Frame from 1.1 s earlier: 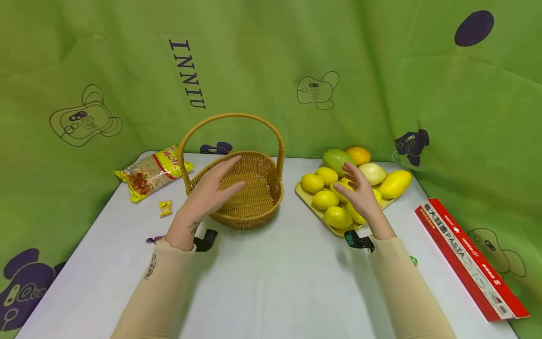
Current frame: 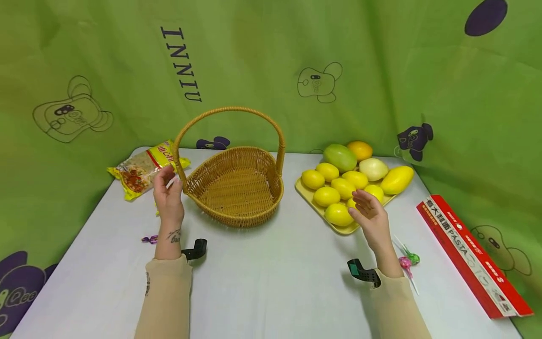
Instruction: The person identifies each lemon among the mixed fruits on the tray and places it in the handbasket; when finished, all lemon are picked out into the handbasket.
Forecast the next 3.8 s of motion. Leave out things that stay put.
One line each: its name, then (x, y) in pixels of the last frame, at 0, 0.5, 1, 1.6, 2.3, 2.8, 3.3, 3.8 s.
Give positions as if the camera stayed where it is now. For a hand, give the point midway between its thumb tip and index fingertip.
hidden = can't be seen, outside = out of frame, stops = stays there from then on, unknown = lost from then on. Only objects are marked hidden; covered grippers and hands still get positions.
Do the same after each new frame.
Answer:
yellow lemon: (339, 215) (339, 215) (338, 214) (337, 213) (330, 204) (280, 195) (239, 198) (230, 208)
right hand: (354, 200) (351, 204) (342, 209) (335, 211) (326, 201) (275, 190) (234, 192) (217, 189)

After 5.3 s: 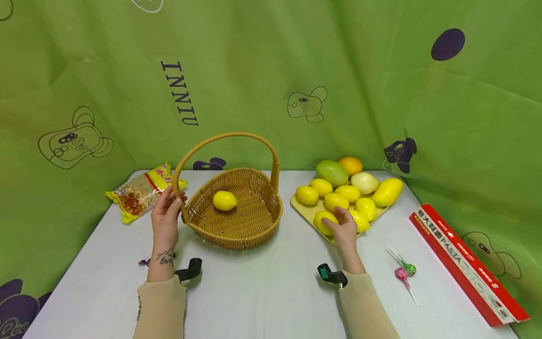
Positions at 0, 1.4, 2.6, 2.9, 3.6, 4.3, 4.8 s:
yellow lemon: (326, 222) (298, 208) (228, 200) (236, 204) stops
right hand: (329, 214) (294, 205) (225, 202) (262, 204) (360, 211) (358, 218) (352, 219)

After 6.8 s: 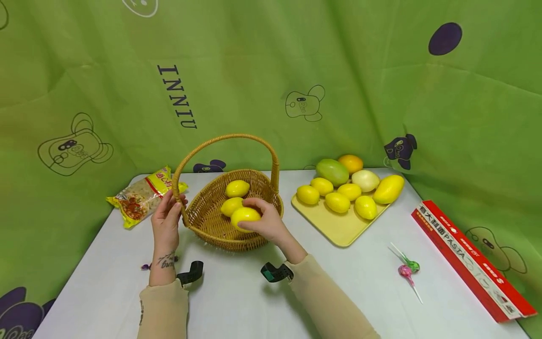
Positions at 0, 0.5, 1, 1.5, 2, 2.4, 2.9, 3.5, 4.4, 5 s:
yellow lemon: (366, 207) (366, 207) (366, 207) (366, 207) (365, 205) (365, 203) (358, 198) (310, 200) (229, 228) (233, 217)
right hand: (240, 213) (270, 201) (340, 188) (373, 193) (369, 199) (365, 201) (359, 194) (308, 198) (230, 211) (281, 195)

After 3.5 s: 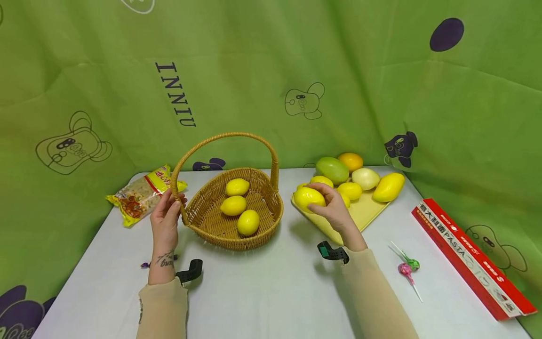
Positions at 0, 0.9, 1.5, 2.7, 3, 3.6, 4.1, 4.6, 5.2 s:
yellow lemon: (309, 199) (228, 227) (233, 216) stops
yellow lemon: (342, 200) (342, 200) (342, 200) (342, 200) (333, 203) (333, 200) (312, 199) (265, 213) (239, 231)
right hand: (307, 197) (229, 210) (280, 194) (341, 191) (334, 197) (332, 196) (311, 195) (261, 210) (251, 208)

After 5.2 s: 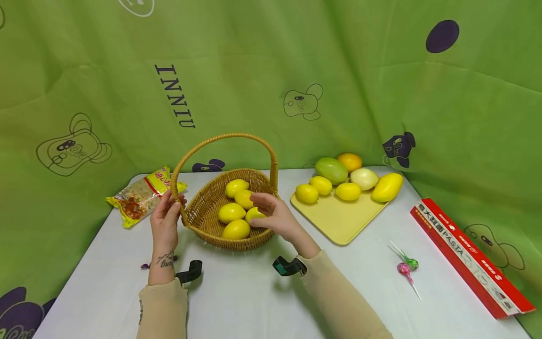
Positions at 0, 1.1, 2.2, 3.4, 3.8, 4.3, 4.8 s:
yellow lemon: (348, 191) (348, 191) (342, 192) (262, 211) (261, 222) stops
right hand: (250, 209) (351, 179) (340, 190) (259, 209) (259, 206) (294, 186) (305, 185)

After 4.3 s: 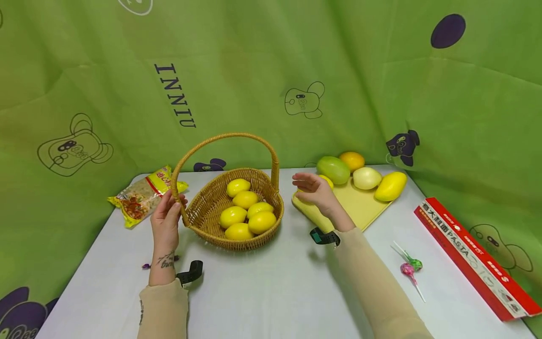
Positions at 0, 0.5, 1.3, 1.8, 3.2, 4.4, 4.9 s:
yellow lemon: (308, 193) (308, 193) (305, 193) (299, 189) (213, 225) stops
right hand: (295, 186) (306, 185) (303, 190) (297, 186) (236, 207) (327, 175) (322, 181)

